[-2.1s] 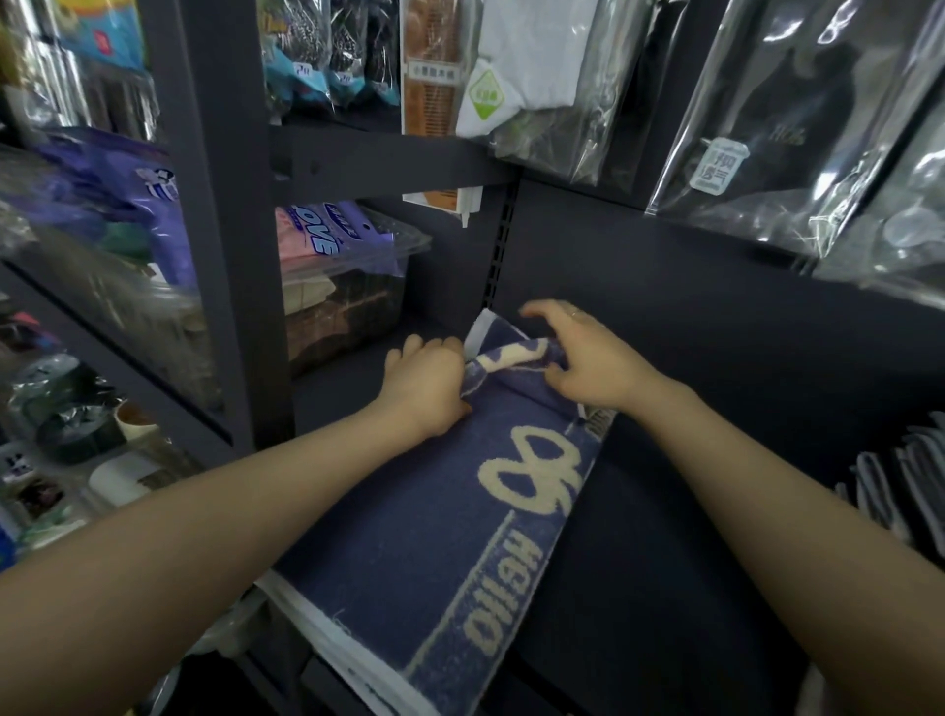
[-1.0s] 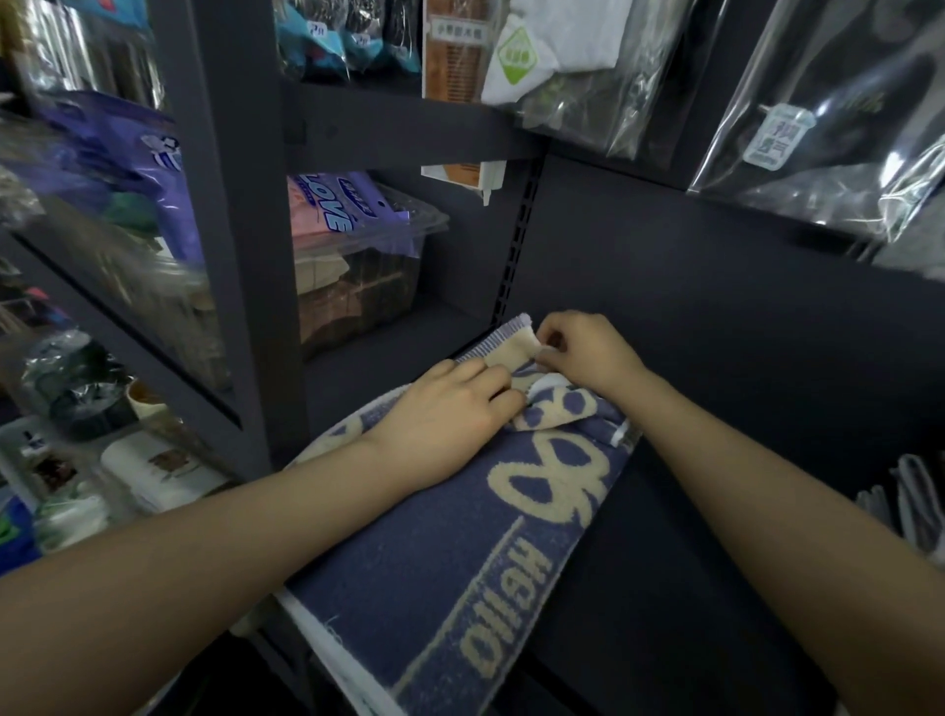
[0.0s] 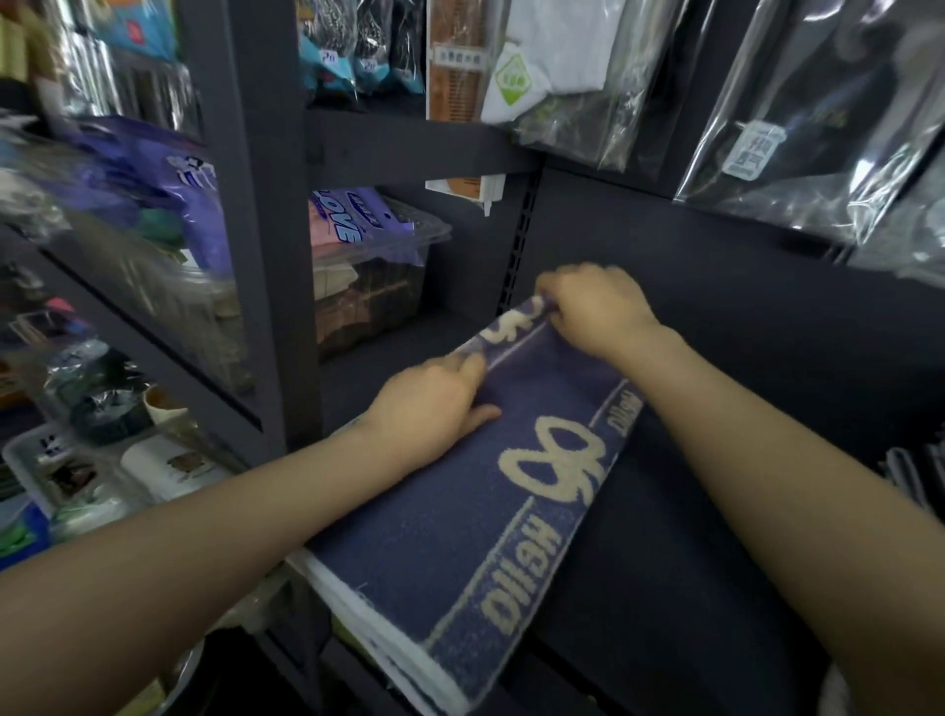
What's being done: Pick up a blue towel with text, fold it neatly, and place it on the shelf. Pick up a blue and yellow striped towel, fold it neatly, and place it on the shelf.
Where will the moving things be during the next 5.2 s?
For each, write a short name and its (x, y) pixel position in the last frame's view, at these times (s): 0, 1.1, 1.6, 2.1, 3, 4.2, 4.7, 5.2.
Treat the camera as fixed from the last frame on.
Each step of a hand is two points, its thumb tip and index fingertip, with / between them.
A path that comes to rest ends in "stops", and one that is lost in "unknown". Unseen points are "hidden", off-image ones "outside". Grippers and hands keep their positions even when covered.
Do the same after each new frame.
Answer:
blue towel with Hello text: (480, 480) (476, 475) (468, 478) (445, 482) (450, 484) (462, 488) (467, 435) (467, 435)
left hand: (502, 401)/(475, 375) (464, 456)/(455, 412) (503, 324)/(482, 337) (494, 332)/(487, 335) (541, 353)/(554, 349) (514, 457)/(494, 385) (878, 640)/(873, 557) unknown
right hand: (559, 301)/(543, 296) (508, 442)/(523, 397) (540, 389)/(562, 319) (560, 386)/(535, 375) (555, 382)/(528, 372) (581, 356)/(595, 355) outside outside

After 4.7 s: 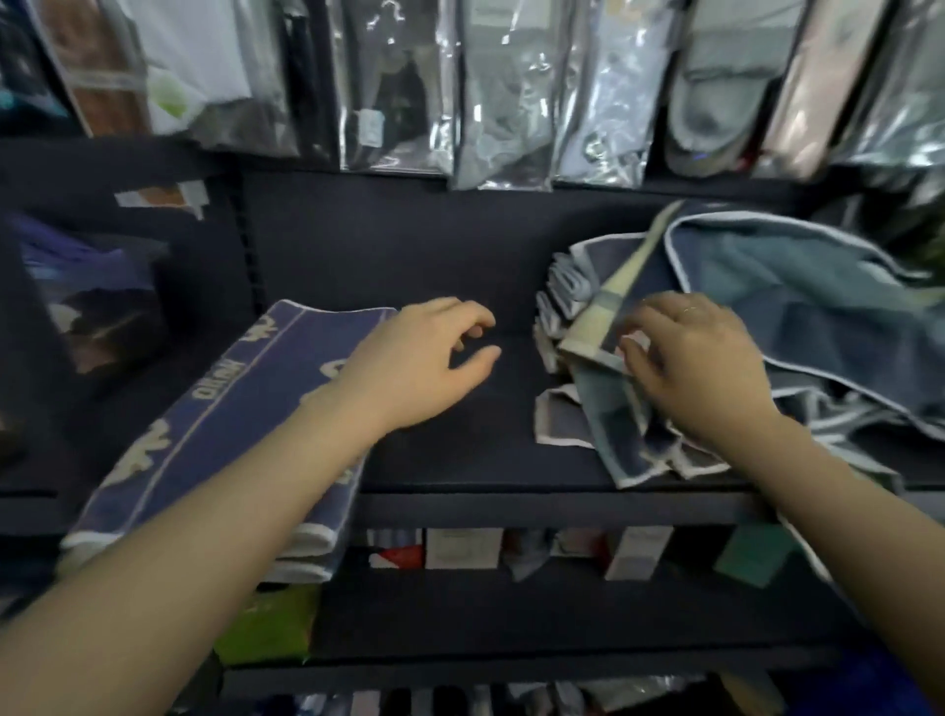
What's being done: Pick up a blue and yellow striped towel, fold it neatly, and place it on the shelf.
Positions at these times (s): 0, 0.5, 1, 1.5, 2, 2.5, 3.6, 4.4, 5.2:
blue and yellow striped towel: (790, 317) (922, 331) outside outside outside outside outside outside outside
left hand: (500, 346)/(496, 320) (754, 373)/(701, 328) (725, 428)/(722, 418) (794, 399)/(775, 313) (760, 331)/(775, 341) (884, 429)/(834, 376) (472, 625)/(402, 451) (278, 526)/(297, 553) (339, 657)/(329, 668)
right hand: (628, 339)/(636, 333) (779, 312)/(783, 310) (818, 367)/(810, 310) (870, 280)/(849, 291) (843, 365)/(840, 344) (827, 398)/(834, 405) (462, 588)/(469, 581) (456, 562)/(453, 559) (378, 611)/(378, 653)

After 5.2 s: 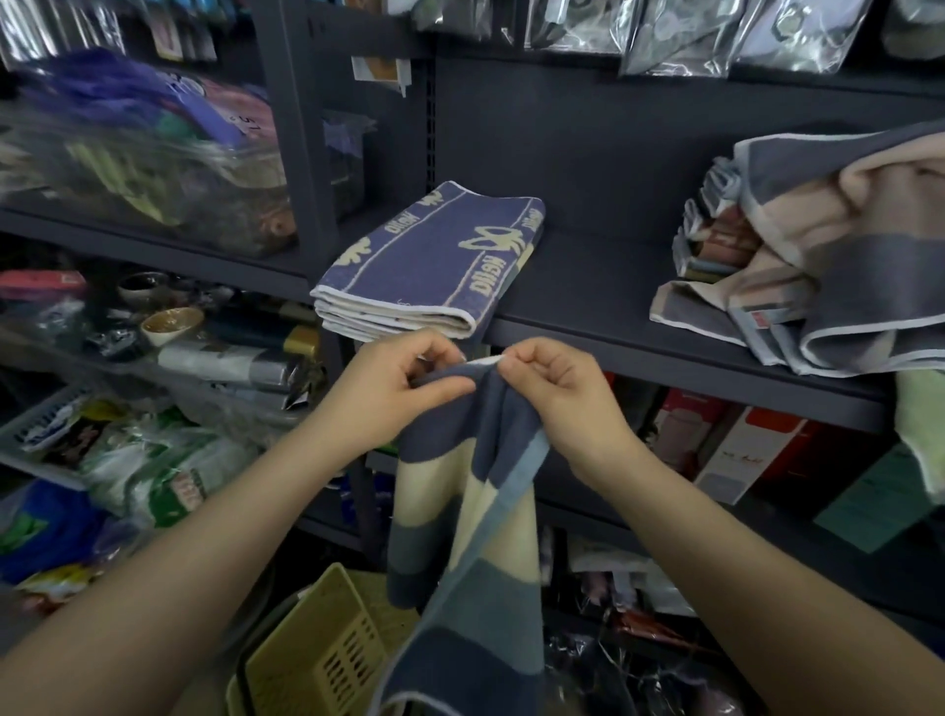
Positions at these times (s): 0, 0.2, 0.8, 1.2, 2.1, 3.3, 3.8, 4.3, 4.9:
blue and yellow striped towel: (472, 517) (465, 486) (461, 509) (410, 525) (438, 544) (335, 518) (368, 583) (397, 592) (417, 478)
left hand: (468, 378)/(463, 373) (427, 401)/(401, 409) (443, 377)/(449, 375) (424, 378)/(434, 377) (425, 381)/(460, 385) (358, 366)/(369, 364) (377, 409)/(370, 437) (405, 452)/(397, 464) (306, 316)/(310, 327)
right hand: (497, 360)/(496, 372) (536, 348)/(533, 364) (494, 386)/(489, 391) (450, 427)/(448, 430) (447, 398)/(469, 404) (378, 427)/(373, 406) (382, 464)/(396, 472) (408, 510)/(415, 506) (554, 432)/(557, 429)

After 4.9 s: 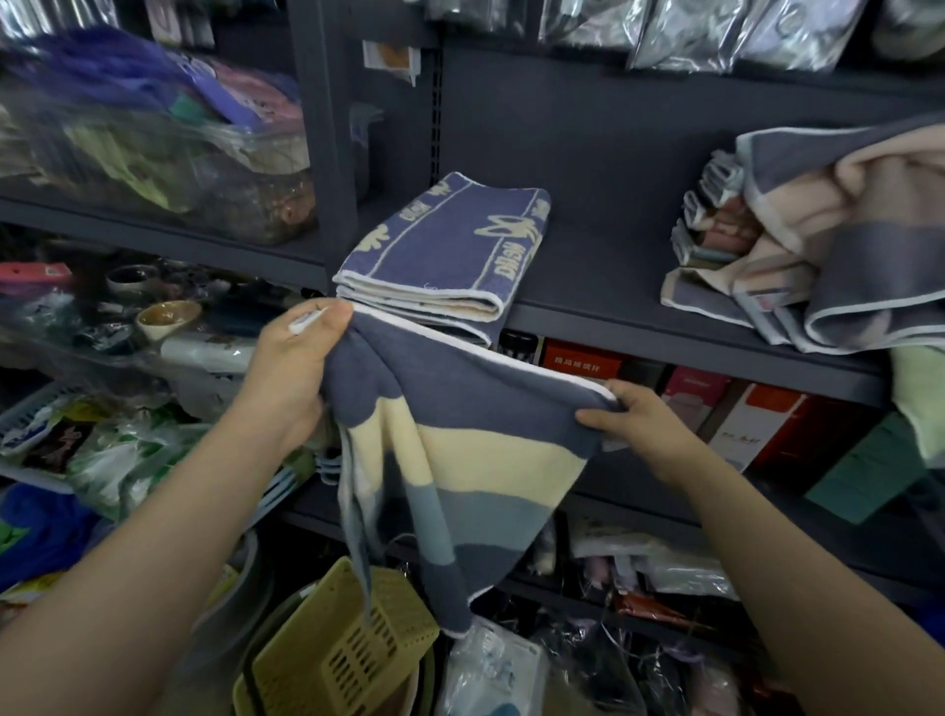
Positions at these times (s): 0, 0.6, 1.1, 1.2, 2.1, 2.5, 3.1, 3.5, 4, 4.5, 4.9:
blue and yellow striped towel: (450, 458) (466, 424) (556, 283) (571, 287) (521, 299) (550, 273) (501, 291) (497, 281) (523, 260) (517, 259) (528, 255)
left hand: (341, 298)/(349, 307) (375, 295)/(379, 303) (509, 5)/(500, 14) (501, 65)/(486, 69) (457, 183)/(443, 190) (479, 214)/(462, 230) (393, 229)/(376, 258) (388, 238)/(364, 256) (632, 304)/(613, 292) (643, 371)/(644, 326) (636, 361)/(640, 326)
right hand: (576, 412)/(579, 409) (617, 281)/(610, 264) (749, 130)/(732, 103) (730, 141)/(713, 121) (474, 147)/(474, 151) (519, 110)/(521, 112) (456, 174)/(458, 187) (451, 157)/(455, 168) (592, 229)/(600, 229) (627, 238)/(641, 222) (630, 206)/(629, 203)

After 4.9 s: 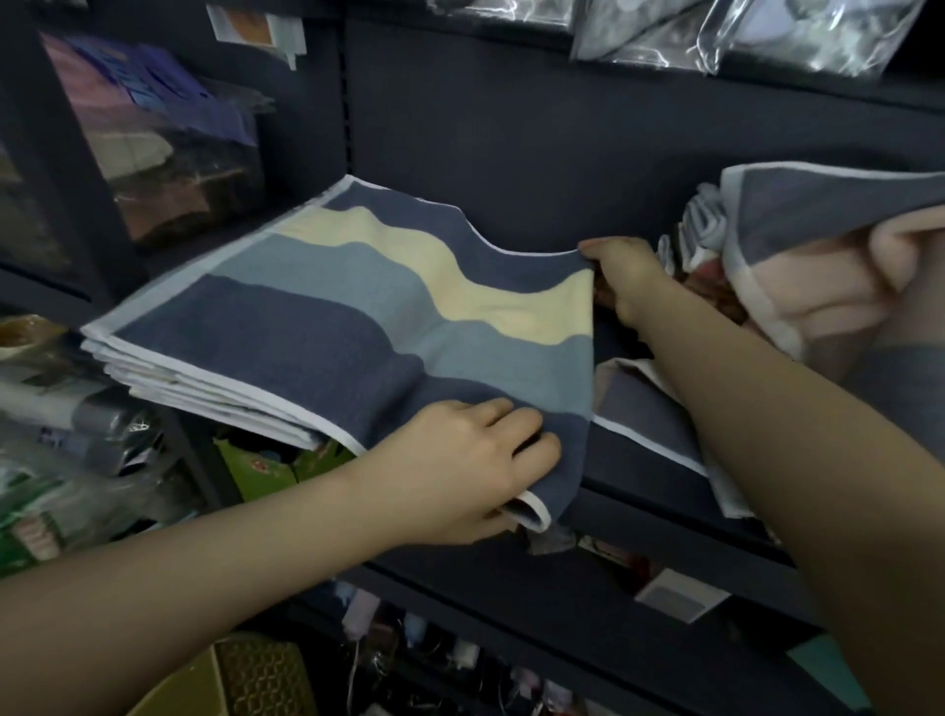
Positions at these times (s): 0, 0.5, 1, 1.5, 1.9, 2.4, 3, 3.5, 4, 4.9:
blue and yellow striped towel: (406, 317) (384, 266) (331, 330) (335, 312) (365, 318) (362, 301) (342, 275) (371, 257) (377, 251) (379, 254)
left hand: (512, 511)/(532, 451) (302, 214)/(340, 204) (109, 245)/(171, 249) (157, 224)/(137, 239) (261, 240)/(272, 238) (297, 272)/(328, 221) (271, 372)/(299, 296) (146, 312)/(144, 264) (151, 312)/(137, 316) (136, 306)/(114, 332)
right hand: (579, 250)/(574, 247) (516, 186)/(517, 184) (340, 164)/(339, 156) (364, 133)/(369, 146) (424, 180)/(437, 197) (442, 158)/(439, 155) (339, 232)/(350, 245) (324, 348)/(328, 313) (298, 337)/(290, 306) (333, 345)/(304, 310)

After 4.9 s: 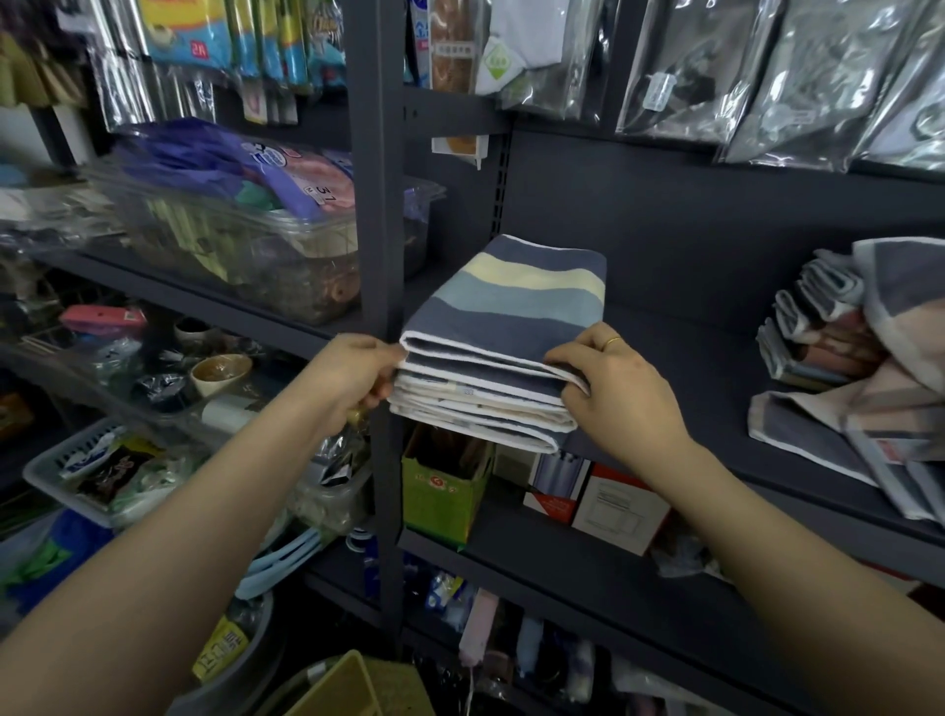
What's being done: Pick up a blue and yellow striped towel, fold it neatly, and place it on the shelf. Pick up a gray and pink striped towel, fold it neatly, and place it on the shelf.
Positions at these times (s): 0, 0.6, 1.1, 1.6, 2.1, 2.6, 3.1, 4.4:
blue and yellow striped towel: (512, 306) (514, 315) (499, 313) (501, 316) (489, 311) stops
gray and pink striped towel: (918, 399) (918, 399) (918, 399) (918, 399) (918, 399) outside outside outside
left hand: (403, 347)/(398, 365) (454, 373)/(419, 365) (460, 400)/(472, 345) (529, 415)/(517, 355) (874, 446)/(881, 407) outside outside (851, 635)/(783, 543)
right hand: (571, 375)/(542, 349) (600, 358)/(581, 361) (516, 432)/(525, 337) (637, 410)/(637, 359) outside outside outside (821, 575)/(832, 619)

